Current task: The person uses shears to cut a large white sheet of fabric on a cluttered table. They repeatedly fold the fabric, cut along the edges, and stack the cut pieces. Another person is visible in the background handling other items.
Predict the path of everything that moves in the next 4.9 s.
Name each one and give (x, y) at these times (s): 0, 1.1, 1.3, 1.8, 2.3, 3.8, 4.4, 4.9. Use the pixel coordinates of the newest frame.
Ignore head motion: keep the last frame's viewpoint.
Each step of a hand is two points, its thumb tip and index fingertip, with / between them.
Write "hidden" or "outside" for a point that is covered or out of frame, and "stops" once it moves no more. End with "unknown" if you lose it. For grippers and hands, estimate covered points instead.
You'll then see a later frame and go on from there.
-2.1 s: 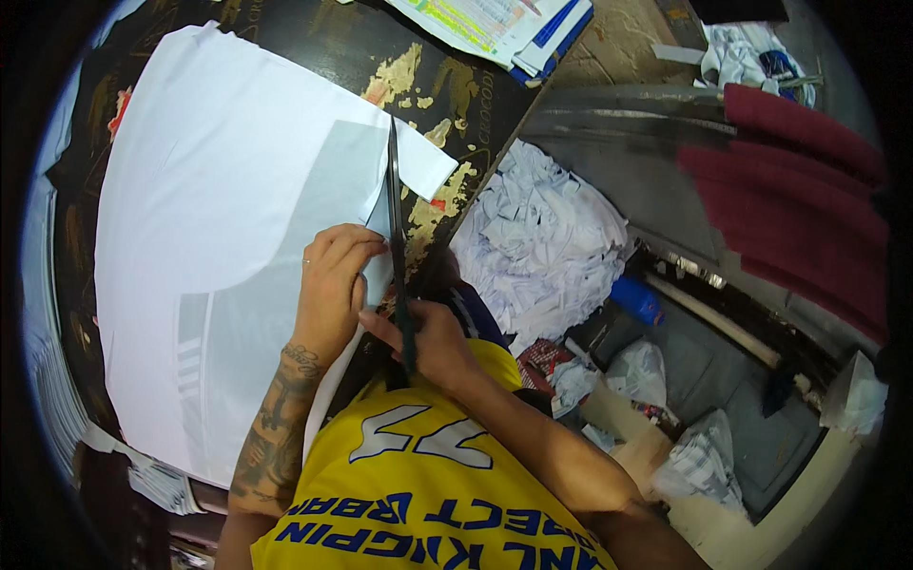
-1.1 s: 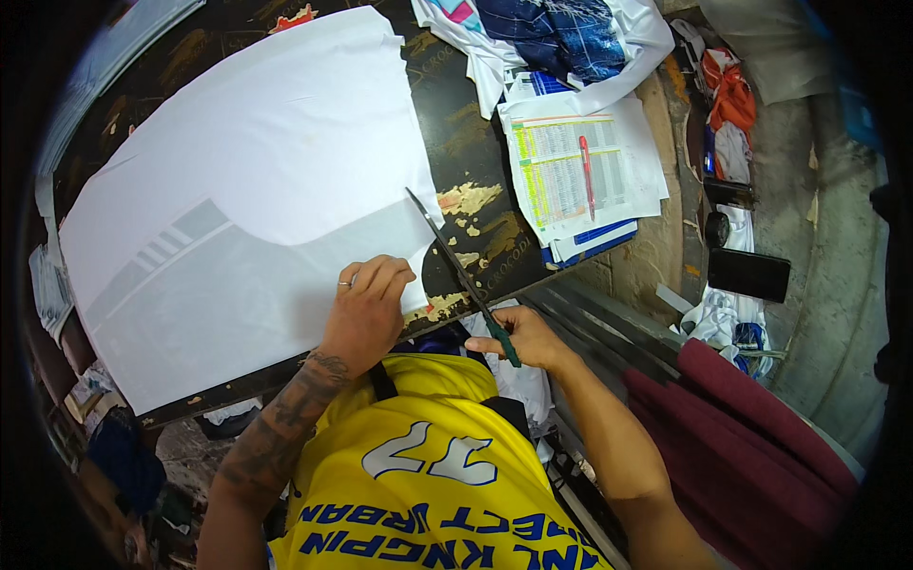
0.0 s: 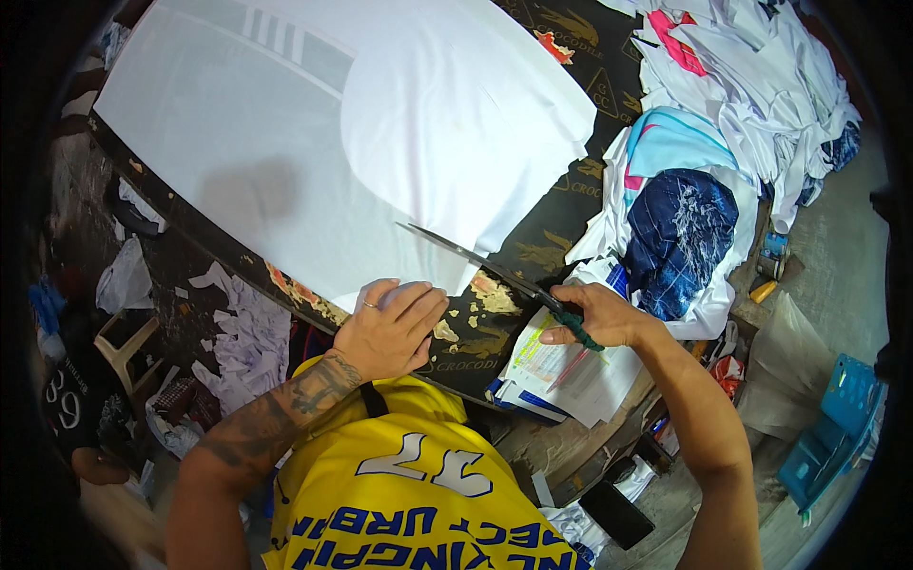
large green-handled shears: (506, 278) (457, 270) (433, 273) (363, 250) (346, 196) (358, 51) (306, 25) (260, 5)
white fabric with grey jersey print: (314, 150) (291, 143) (277, 122) (261, 106) (265, 115) (233, 105) (238, 101) (249, 111)
left hand: (423, 342)/(439, 303) (434, 345)/(446, 306) (371, 341)/(390, 324) (262, 303)/(281, 296) (260, 315)/(286, 302) (326, 170)/(345, 121) (327, 165)/(344, 123) (325, 169)/(344, 134)
right hand: (538, 342)/(567, 319) (461, 342)/(498, 327) (419, 346)/(464, 337) (313, 311)/(359, 331) (274, 234)/(313, 287) (353, 85)/(420, 90) (295, 61)/(352, 46) (243, 30)/(304, 8)

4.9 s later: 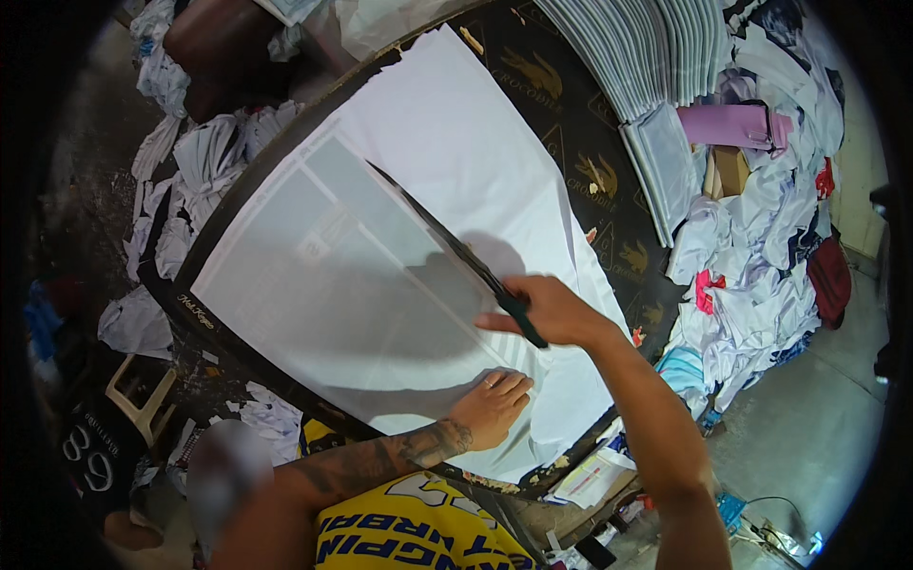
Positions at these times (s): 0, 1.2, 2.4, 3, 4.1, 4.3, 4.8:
large green-handled shears: (468, 258) (464, 507) (411, 464) (435, 468) (478, 455) (483, 452) (535, 512)
white fabric with grey jersey print: (371, 278) (415, 329) (469, 375) (459, 397) (483, 414) (491, 419) (494, 431)
left hand: (509, 422)/(520, 398) (530, 460)/(558, 438) (469, 452)/(474, 446) (469, 431)/(494, 425) (466, 433)/(489, 422) (468, 433)/(490, 424) (469, 493)/(481, 487)
right hand: (477, 324)/(530, 318) (434, 513)/(424, 525) (380, 477)/(370, 477) (421, 475)/(400, 469) (472, 454)/(442, 468) (475, 451)/(446, 462) (505, 518)/(488, 533)

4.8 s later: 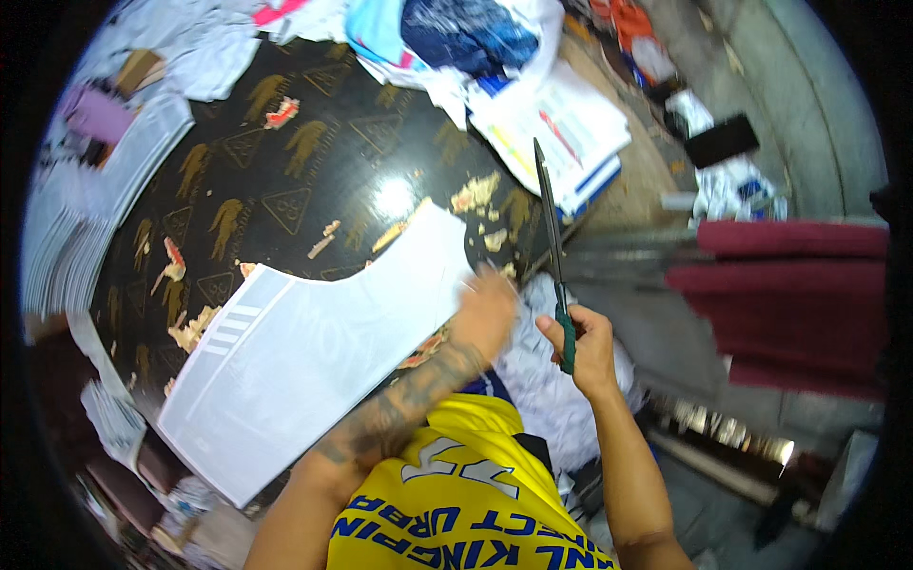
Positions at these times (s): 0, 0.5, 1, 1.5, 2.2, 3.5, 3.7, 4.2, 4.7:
large green-handled shears: (555, 256) (474, 250) (484, 247) (505, 240) (501, 314) (466, 319) (455, 319) (441, 312) (494, 235)
white fabric with grey jersey print: (314, 349) (289, 352) (260, 372) (269, 379) (299, 388) (299, 369) (297, 369) (284, 374) (273, 382)
left hand: (503, 334)/(505, 312) (226, 411)/(197, 434) (421, 320)/(412, 309) (361, 349)/(358, 348) (448, 361)/(436, 351) (444, 364)/(435, 349) (445, 366)/(435, 350) (445, 362)/(434, 344) (457, 325)/(430, 295)
right hand: (533, 318)/(559, 344) (490, 297)/(514, 310) (507, 296)/(541, 298) (544, 280)/(572, 278) (549, 343)/(547, 320) (506, 362)/(536, 337) (497, 364)/(527, 338) (483, 355)/(514, 331) (545, 250)/(553, 225)

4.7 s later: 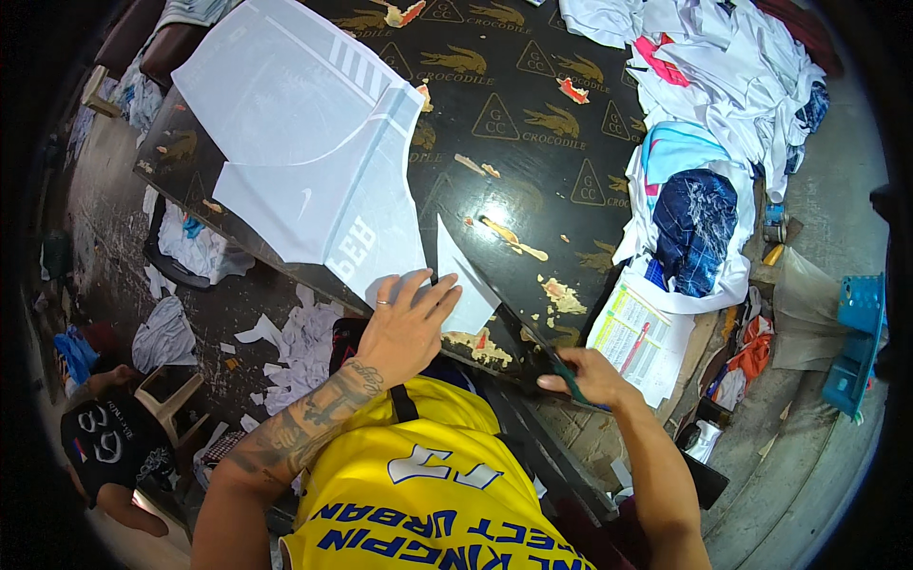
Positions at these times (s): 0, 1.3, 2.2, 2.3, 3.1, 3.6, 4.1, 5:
large green-handled shears: (528, 331) (424, 274) (399, 235) (396, 230) (391, 173) (457, 200) (636, 334) (625, 329)
white fabric with grey jersey print: (314, 150) (307, 119) (303, 120) (300, 118) (305, 117) (303, 120) (320, 132) (276, 108)
left hand: (434, 331)/(455, 292) (379, 226)/(383, 215) (359, 220)/(367, 208) (356, 222)/(366, 207) (343, 225)/(362, 212) (358, 207)/(375, 194) (484, 434)/(501, 426) (427, 275)/(434, 196)
right hand: (539, 382)/(558, 379) (417, 355)/(446, 365) (365, 306)/(393, 337) (359, 304)/(389, 333) (339, 234)/(359, 275) (413, 270)/(420, 305) (603, 367)/(616, 372) (468, 247)/(482, 243)

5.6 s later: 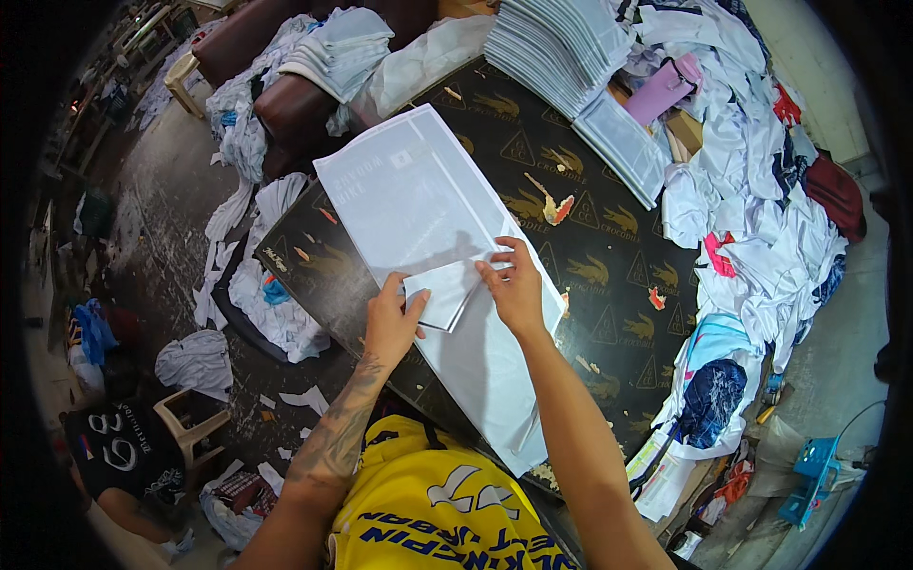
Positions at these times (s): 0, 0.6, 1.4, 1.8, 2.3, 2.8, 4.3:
white fabric with grey jersey print: (435, 256) (460, 301) (417, 245) (418, 256) (402, 263) (556, 26) outside
small triangular fabric piece: (442, 295) (430, 280) hidden hidden hidden hidden hidden
left hand: (424, 295)/(411, 291) (489, 448)/(499, 427) (365, 241)/(354, 231) (387, 379)/(379, 370) (332, 250)/(314, 238) outside (605, 48)/(613, 34)
right hand: (484, 266)/(499, 245) (552, 448)/(563, 444) (452, 159)/(461, 164) (507, 332)/(512, 341) (467, 256)/(488, 244) (634, 54)/(647, 61) (650, 73)/(608, 72)

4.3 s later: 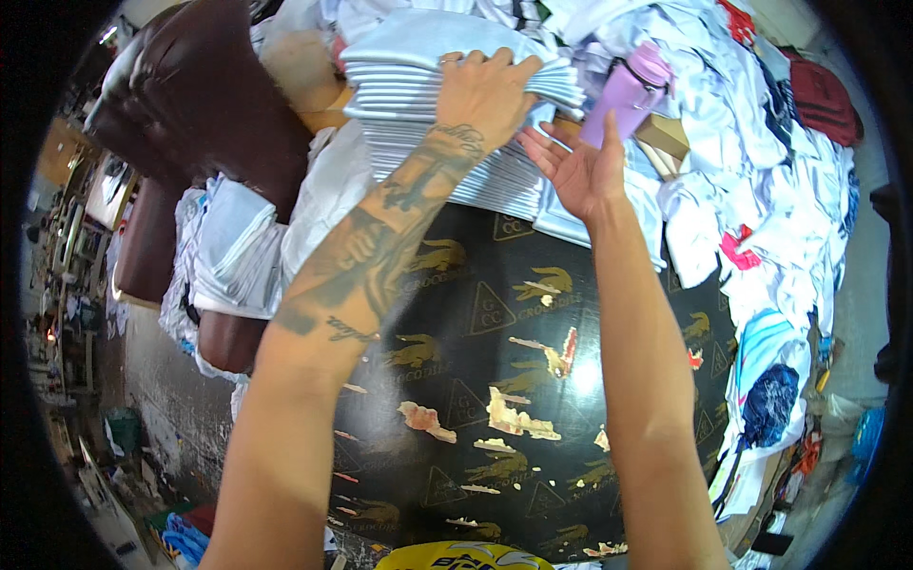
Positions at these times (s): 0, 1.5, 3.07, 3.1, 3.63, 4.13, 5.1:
bundle of folded white fabric panels: (435, 74) (504, 469) outside outside hidden hidden hidden
left hand: (530, 99)/(532, 70) (471, 507)/(453, 484) outside outside outside outside outside
right hand: (605, 104)/(545, 120) (554, 464)/(579, 435) outside outside unknown

